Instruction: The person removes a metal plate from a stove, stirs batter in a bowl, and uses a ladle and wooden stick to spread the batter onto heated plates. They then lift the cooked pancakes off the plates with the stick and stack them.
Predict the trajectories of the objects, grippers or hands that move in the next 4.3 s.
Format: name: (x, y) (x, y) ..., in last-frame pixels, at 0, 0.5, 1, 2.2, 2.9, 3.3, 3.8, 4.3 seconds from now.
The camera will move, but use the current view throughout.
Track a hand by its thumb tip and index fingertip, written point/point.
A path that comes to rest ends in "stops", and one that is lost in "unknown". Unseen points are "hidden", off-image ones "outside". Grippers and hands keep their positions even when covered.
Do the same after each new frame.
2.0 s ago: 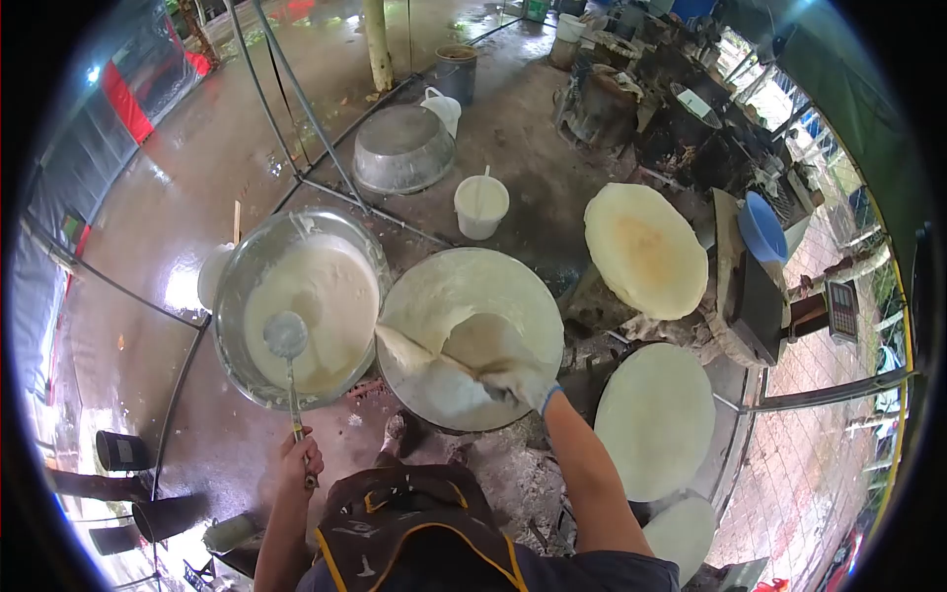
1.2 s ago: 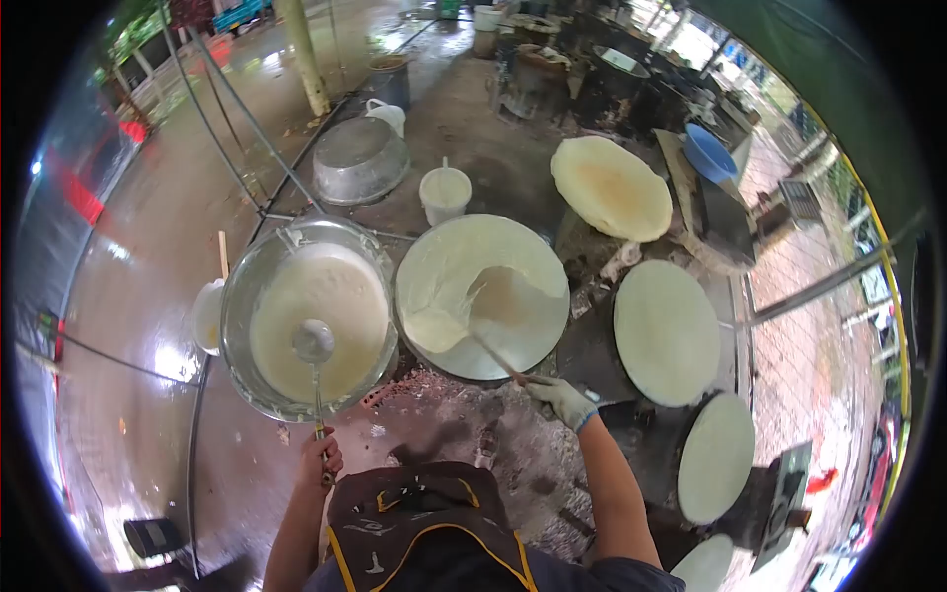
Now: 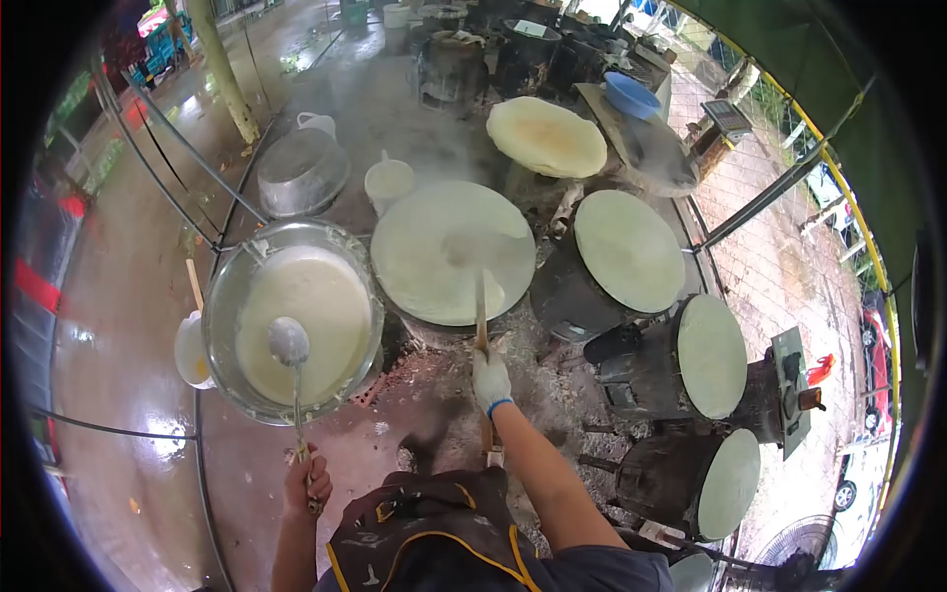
long-handled metal ladle: (297, 400) (428, 375) (437, 356) (418, 338) (460, 371) (448, 320) (436, 297) (392, 320)
flat wooden spreading stick: (482, 348) (524, 336) (534, 320) (534, 269) (535, 271) (542, 287) (529, 293) (505, 287)
left hand: (305, 458)/(312, 449) (442, 431)/(445, 422) (450, 417)/(452, 407) (425, 396)/(428, 388) (478, 413)/(477, 410) (470, 362)/(464, 363) (447, 343)/(448, 345) (396, 368)/(396, 365)
right hand: (478, 349)/(483, 348) (542, 354)/(539, 348) (554, 342)/(552, 339) (539, 281)/(538, 274) (538, 274)/(530, 272) (551, 291)/(539, 292) (537, 313)/(530, 309) (522, 301)/(521, 295)

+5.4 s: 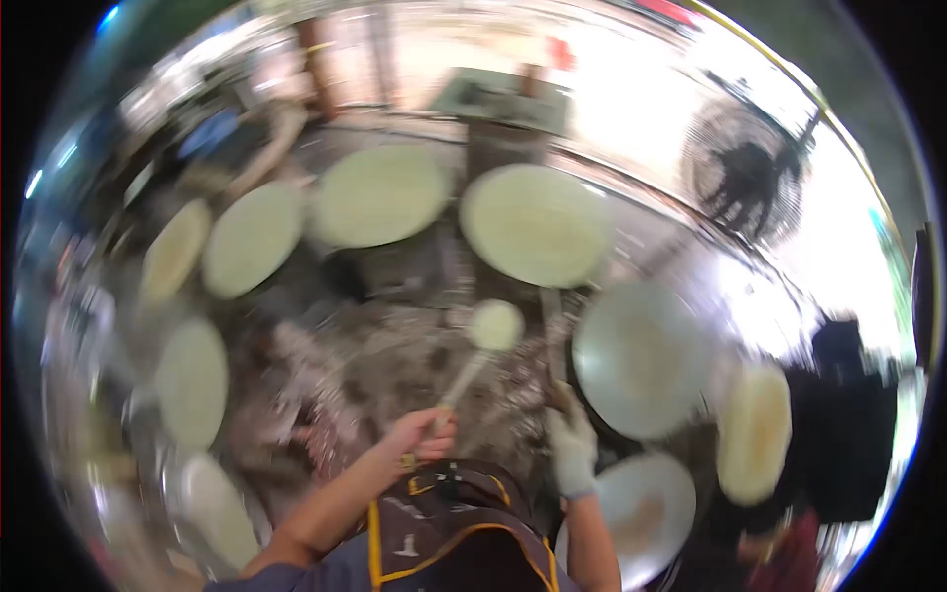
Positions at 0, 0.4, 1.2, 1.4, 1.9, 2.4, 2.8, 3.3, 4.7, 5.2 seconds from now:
long-handled metal ladle: (469, 373) (323, 434) (219, 574) (218, 571) (212, 532) (144, 527) (125, 542) (196, 548) (668, 541) (679, 511)
flat wooden spreading stick: (556, 370) (439, 387) (248, 449) (217, 501) (207, 511) (160, 522) (146, 518) (281, 562) (608, 585) (606, 579)
left hand: (441, 410)/(446, 422) (331, 463)/(339, 468) (232, 586)/(235, 591) (232, 582)/(234, 587) (231, 552)/(229, 552) (163, 546)/(165, 547) (144, 560)/(145, 562) outside/(229, 588) (630, 532)/(639, 527) (639, 499)/(653, 496)
right hand: (552, 412)/(562, 387) (461, 437)/(456, 422) (243, 453)/(245, 441) (226, 509)/(227, 501) (203, 507)/(212, 505) (157, 524)/(161, 519) (150, 524)/(153, 523) (301, 591)/(299, 570) (596, 589)/(608, 589) (601, 580)/(606, 578)

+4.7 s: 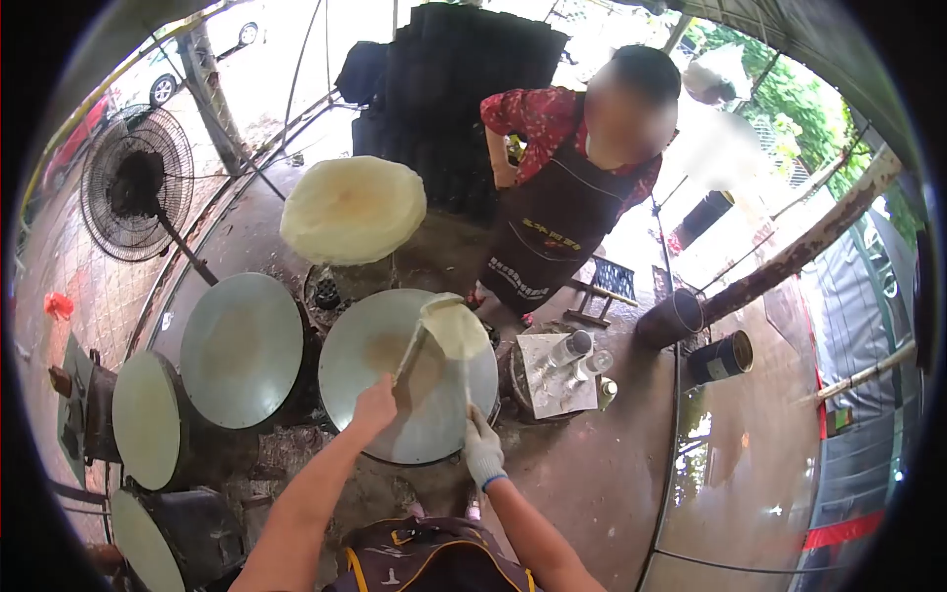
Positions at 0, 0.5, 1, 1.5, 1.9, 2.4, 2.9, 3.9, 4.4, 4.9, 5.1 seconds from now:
long-handled metal ladle: (414, 343) (371, 337) (346, 362) (319, 394) (301, 400) (285, 419) (320, 453) (373, 489) (285, 487) (222, 544) (217, 554)
flat wooden spreading stick: (469, 407) (464, 408) (424, 399) (428, 400) (450, 390) (438, 365) (419, 399) (451, 417) (370, 486) (392, 491) (398, 494)
left hand: (388, 396)/(386, 383) (344, 391)/(343, 373) (301, 416)/(312, 386) (288, 456)/(288, 427) (310, 471)/(303, 462) (330, 471)/(322, 462) (374, 509)/(362, 503) (402, 562)/(383, 550) (316, 571)/(308, 554) outside/(258, 584) outside/(257, 591)
right hand: (470, 423)/(477, 405) (461, 416)/(465, 405) (424, 399)/(427, 388) (433, 401)/(433, 394) (452, 394)/(450, 390) (440, 362)/(434, 352) (441, 398)/(434, 400) (474, 423)/(464, 420) (370, 494)/(368, 484) (383, 503)/(383, 495) (395, 504)/(396, 498)

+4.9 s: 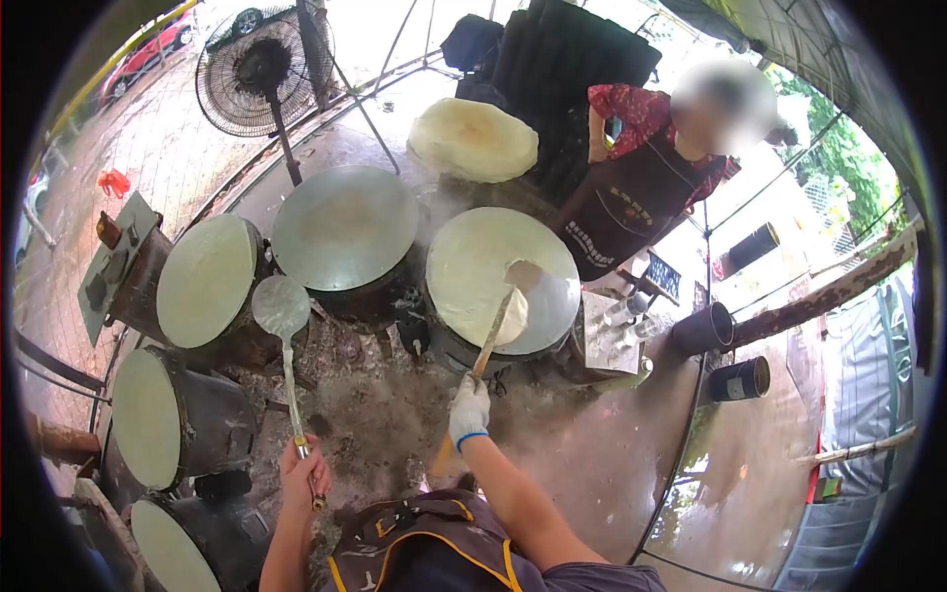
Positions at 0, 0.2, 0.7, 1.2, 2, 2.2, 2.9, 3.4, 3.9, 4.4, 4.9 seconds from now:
long-handled metal ladle: (290, 377) (282, 384) (377, 406) (509, 387) (495, 370) (510, 371) (503, 346) (535, 325) (429, 266) (361, 191) (320, 180)
flat wooden spreading stick: (478, 370) (478, 379) (547, 369) (556, 386) (583, 338) (576, 328) (577, 332) (589, 325) (535, 317) (393, 245) (379, 248)
left hand: (314, 453)/(312, 437) (312, 462)/(310, 443) (403, 473)/(400, 456) (530, 447)/(526, 432) (502, 425)/(501, 414) (514, 425)/(513, 415) (517, 391)/(511, 391) (542, 384)/(544, 383) (449, 321)/(445, 318) (342, 226)/(340, 221) (293, 214)/(295, 205)
right hand: (468, 379)/(466, 375) (474, 387)/(473, 384) (545, 387)/(538, 386) (575, 397)/(568, 391) (580, 335)/(578, 326) (577, 330)/(575, 322) (587, 340)/(576, 337) (593, 341)/(585, 334) (534, 320)/(528, 310) (393, 255)/(405, 246) (374, 245)/(382, 243)

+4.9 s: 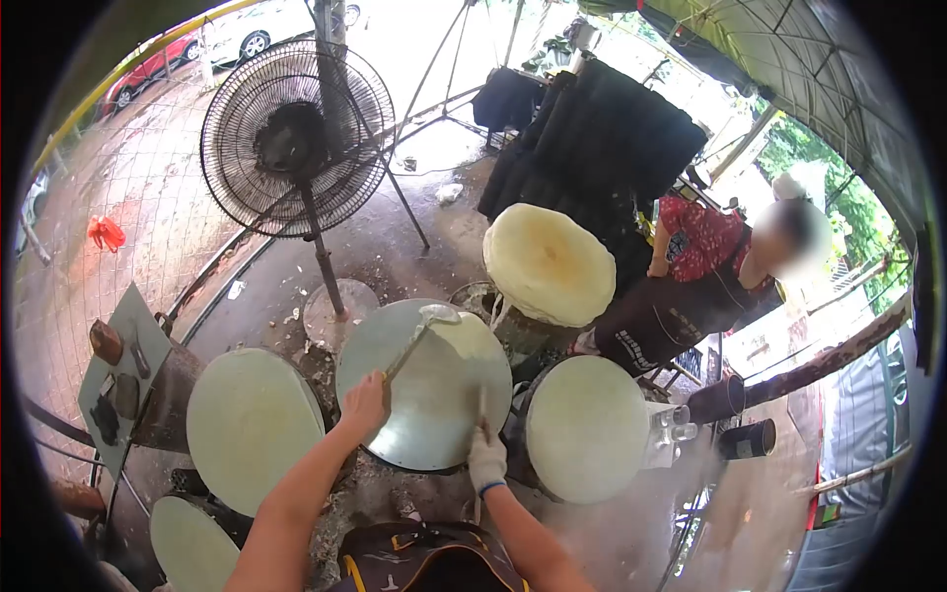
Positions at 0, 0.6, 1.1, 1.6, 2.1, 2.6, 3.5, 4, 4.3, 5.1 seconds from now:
long-handled metal ladle: (407, 348) (346, 359) (336, 389) (302, 400) (290, 465) (296, 519) (293, 556) (265, 590) (272, 591) (402, 575)
flat wooden spreading stick: (482, 426) (479, 408) (439, 394) (481, 386) (443, 378) (445, 408) (483, 462) (393, 503) (407, 495) (505, 473)
left hand: (379, 394)/(378, 381) (314, 393)/(325, 367) (300, 445)/(308, 417) (325, 478)/(316, 460) (347, 519)/(338, 510) (352, 552)/(342, 545) outside/(324, 582) outside outside outside
right hand: (480, 428)/(482, 417) (476, 407)/(475, 398) (444, 400)/(442, 395) (473, 390)/(466, 384) (451, 378)/(445, 379) (471, 399)/(470, 408) (493, 487)/(484, 477) (399, 512)/(396, 506) (403, 515)/(405, 508) (514, 489)/(509, 482)

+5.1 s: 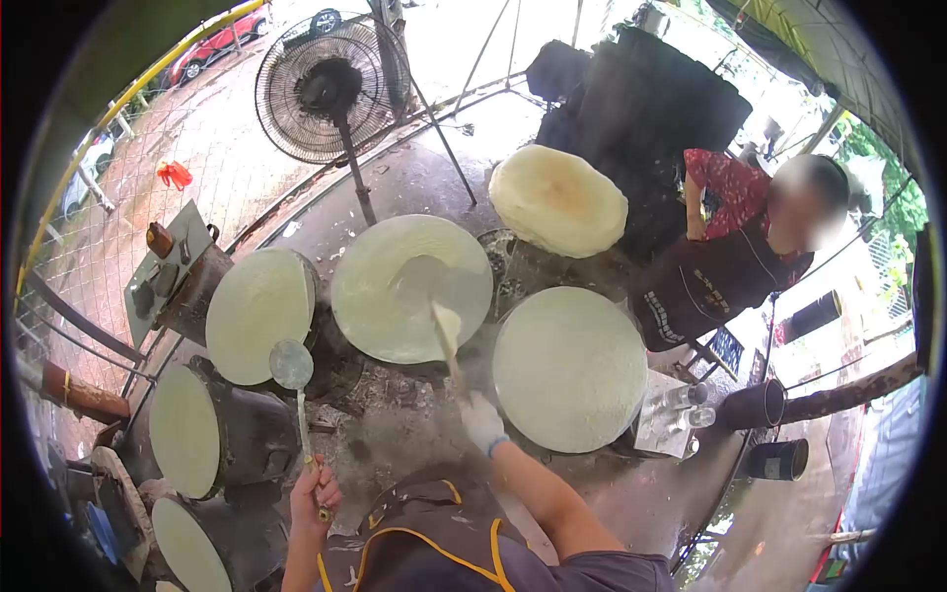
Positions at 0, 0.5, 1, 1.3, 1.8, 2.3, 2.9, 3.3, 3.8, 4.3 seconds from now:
long-handled metal ladle: (303, 422) (301, 390) (279, 392) (282, 390) (306, 391) (339, 396) (347, 358) (340, 354) (286, 426) (186, 497)
flat wooden spreading stick: (456, 377) (469, 339) (456, 351) (455, 379) (459, 353) (454, 308) (444, 338) (452, 378) (418, 366) (219, 379)
left hand: (313, 470)/(317, 458) (306, 444)/(309, 431) (281, 439)/(287, 428) (285, 438)/(289, 428) (307, 441)/(311, 430) (343, 442)/(345, 434) (363, 399)/(360, 399) (348, 395)/(351, 391) (311, 452)/(311, 460) (204, 514)/(206, 513)
right hand: (458, 395)/(461, 391) (468, 356)/(478, 336) (449, 352)/(458, 343) (453, 389)/(461, 374) (451, 347)/(459, 337) (453, 310)/(455, 300) (457, 349)/(451, 344) (447, 372)/(447, 361) (417, 378)/(415, 366) (227, 410)/(233, 408)

